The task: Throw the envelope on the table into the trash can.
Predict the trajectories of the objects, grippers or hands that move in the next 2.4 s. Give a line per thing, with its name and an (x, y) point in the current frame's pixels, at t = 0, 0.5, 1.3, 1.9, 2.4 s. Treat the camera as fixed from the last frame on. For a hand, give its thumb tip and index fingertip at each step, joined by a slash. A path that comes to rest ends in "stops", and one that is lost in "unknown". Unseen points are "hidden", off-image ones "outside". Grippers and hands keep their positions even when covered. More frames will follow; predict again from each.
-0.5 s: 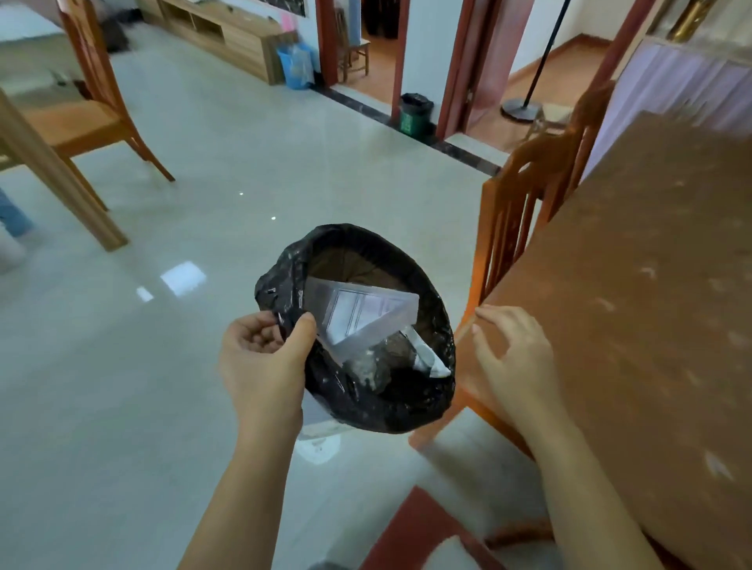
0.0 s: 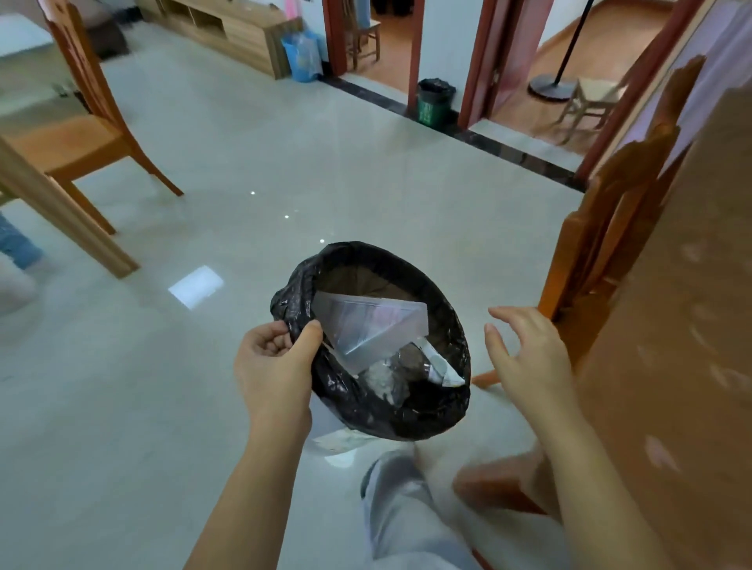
trash can with black liner: (374, 343) (409, 184) (410, 230) (402, 305) (407, 322)
left hand: (312, 317)/(291, 321) (374, 162)/(361, 161) (396, 217)/(391, 215) (388, 291)/(386, 292) (386, 310)/(386, 311)
right hand: (489, 326)/(486, 311) (492, 203)/(496, 200) (425, 260)/(434, 263) (408, 324)/(415, 325) (403, 336)/(409, 337)

